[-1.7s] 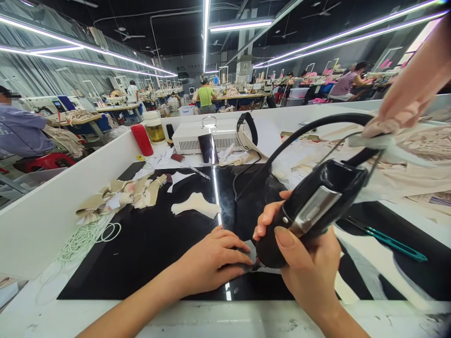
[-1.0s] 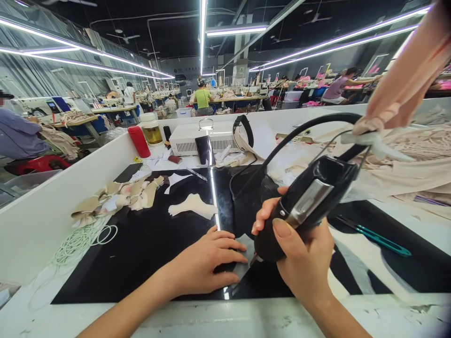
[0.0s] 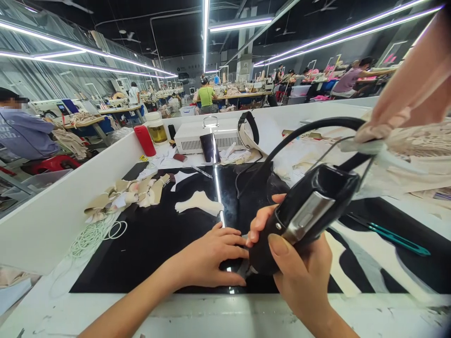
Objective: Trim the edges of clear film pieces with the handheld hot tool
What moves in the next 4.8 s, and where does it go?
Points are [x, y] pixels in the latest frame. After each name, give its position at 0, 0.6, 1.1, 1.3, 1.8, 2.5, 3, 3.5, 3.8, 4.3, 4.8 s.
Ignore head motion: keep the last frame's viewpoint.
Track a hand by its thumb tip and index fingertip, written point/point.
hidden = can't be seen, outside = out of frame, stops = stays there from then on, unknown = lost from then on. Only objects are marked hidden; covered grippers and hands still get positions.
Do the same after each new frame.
black handheld hot tool: [304, 219] [359, 198] [352, 201] [348, 203] [368, 200] [381, 200] [364, 194] [306, 166] stops
clear film piece: [244, 257] [258, 258] [256, 258] [257, 258] [259, 258] [260, 259] [248, 260] [249, 255] [232, 253] [199, 204] [200, 201]
left hand: [245, 292]/[258, 265] [257, 290]/[262, 266] [254, 292]/[265, 271] [253, 291]/[264, 270] [251, 289]/[265, 271] [247, 287]/[264, 272] [233, 246]/[240, 235] [235, 240]/[234, 245] [236, 236]/[223, 239] [199, 201]/[195, 191] [200, 197]/[199, 190]
right hand: [267, 227]/[273, 211] [305, 205]/[313, 190] [286, 213]/[300, 200] [288, 210]/[300, 196] [302, 210]/[311, 202] [313, 205]/[322, 203] [292, 200]/[308, 190] [268, 246]/[259, 232] [239, 238]/[230, 222] [209, 202]/[205, 209] [201, 200]/[203, 196]

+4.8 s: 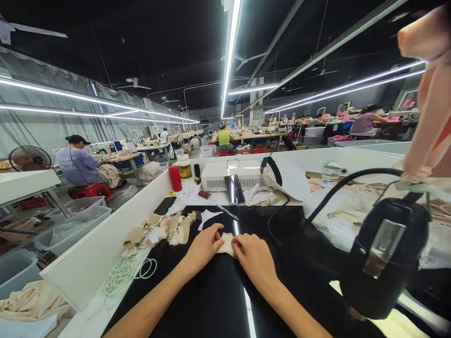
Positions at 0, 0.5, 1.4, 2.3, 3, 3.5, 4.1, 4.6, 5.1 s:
clear film piece: hidden [393, 331] outside [401, 319] outside outside outside [299, 337] [300, 320]
left hand: [226, 239]/[224, 230] [225, 244]/[224, 237] outside outside outside outside [283, 315]/[269, 313] [271, 310]/[276, 321] [282, 313]/[286, 310]
right hand: [227, 242]/[229, 237] [250, 332]/[253, 334] outside [441, 234]/[402, 238] outside outside outside outside outside

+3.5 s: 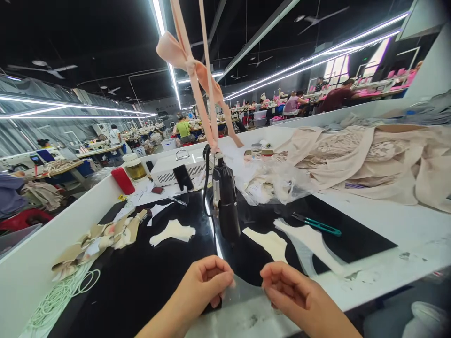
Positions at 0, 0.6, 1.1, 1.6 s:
clear film piece: [243, 293] [211, 287] [220, 278] [222, 266]
left hand: [239, 274]/[230, 281] [211, 268]/[205, 271] [206, 269]/[210, 275] [213, 267]/[219, 263]
right hand: [262, 285]/[259, 279] [243, 287]/[229, 283] [247, 283]/[233, 280] [318, 267]/[315, 268]

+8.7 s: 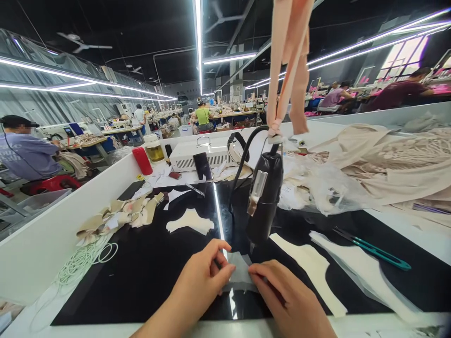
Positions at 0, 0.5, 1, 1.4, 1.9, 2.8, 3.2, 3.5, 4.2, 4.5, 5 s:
clear film piece: [239, 271] [236, 271] [237, 271] [236, 271] [237, 263] [238, 264] [245, 271] [251, 278] stops
left hand: [232, 268]/[231, 257] [224, 267]/[224, 273] [224, 269]/[223, 275] [223, 266]/[223, 273] [246, 277]/[246, 273] [246, 279]/[245, 273] [249, 281]/[245, 278] [258, 295]/[248, 286] [261, 301]/[249, 283] [260, 300]/[249, 285] [258, 297]/[249, 283]

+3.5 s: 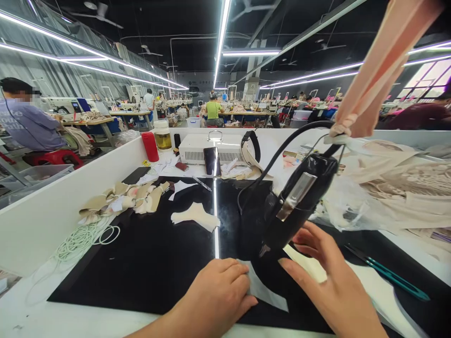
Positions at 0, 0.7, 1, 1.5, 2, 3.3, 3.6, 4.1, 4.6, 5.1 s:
black handheld hot tool: [300, 201] [296, 212] [298, 210] [295, 208] [287, 210] [362, 242] [373, 247] [377, 246] [374, 248] [374, 249]
clear film piece: [254, 282] [254, 283] [254, 283] [253, 282] [252, 281] [252, 280] [252, 279] [243, 270] stops
left hand: [261, 300]/[250, 289] [263, 306]/[251, 286] [263, 306]/[251, 287] [262, 302]/[251, 286] [262, 303]/[251, 284] [257, 299]/[253, 285] [257, 301]/[254, 286] [291, 328]/[279, 300] [287, 330]/[277, 302] [285, 329]/[276, 301]
right hand: [286, 252]/[295, 225] [265, 219]/[277, 207] [264, 218]/[278, 207] [260, 215]/[274, 208] [255, 217]/[268, 208] [318, 251]/[319, 230] [318, 253]/[325, 231] [316, 250]/[327, 233] [319, 254]/[320, 238] [320, 255]/[320, 240]

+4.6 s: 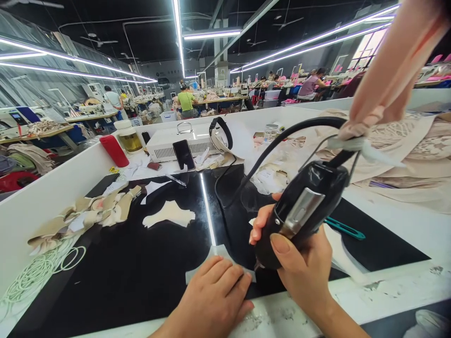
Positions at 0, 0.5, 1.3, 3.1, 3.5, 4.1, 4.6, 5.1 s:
black handheld hot tool: [302, 214] [302, 216] [304, 225] hidden [278, 217] [216, 213] [216, 214] [222, 224]
clear film piece: [218, 257] [218, 257] [218, 259] [224, 268] [224, 268] [208, 282] [207, 283] [202, 288]
left hand: [258, 301]/[252, 277] [257, 301]/[251, 277] [256, 300]/[251, 278] [195, 281]/[198, 286] [194, 285]/[200, 284] [203, 300]/[202, 286] [199, 300]/[198, 299] [189, 289]/[194, 296]
right hand: [267, 229]/[270, 213] [266, 230]/[270, 216] [267, 238]/[273, 218] unknown

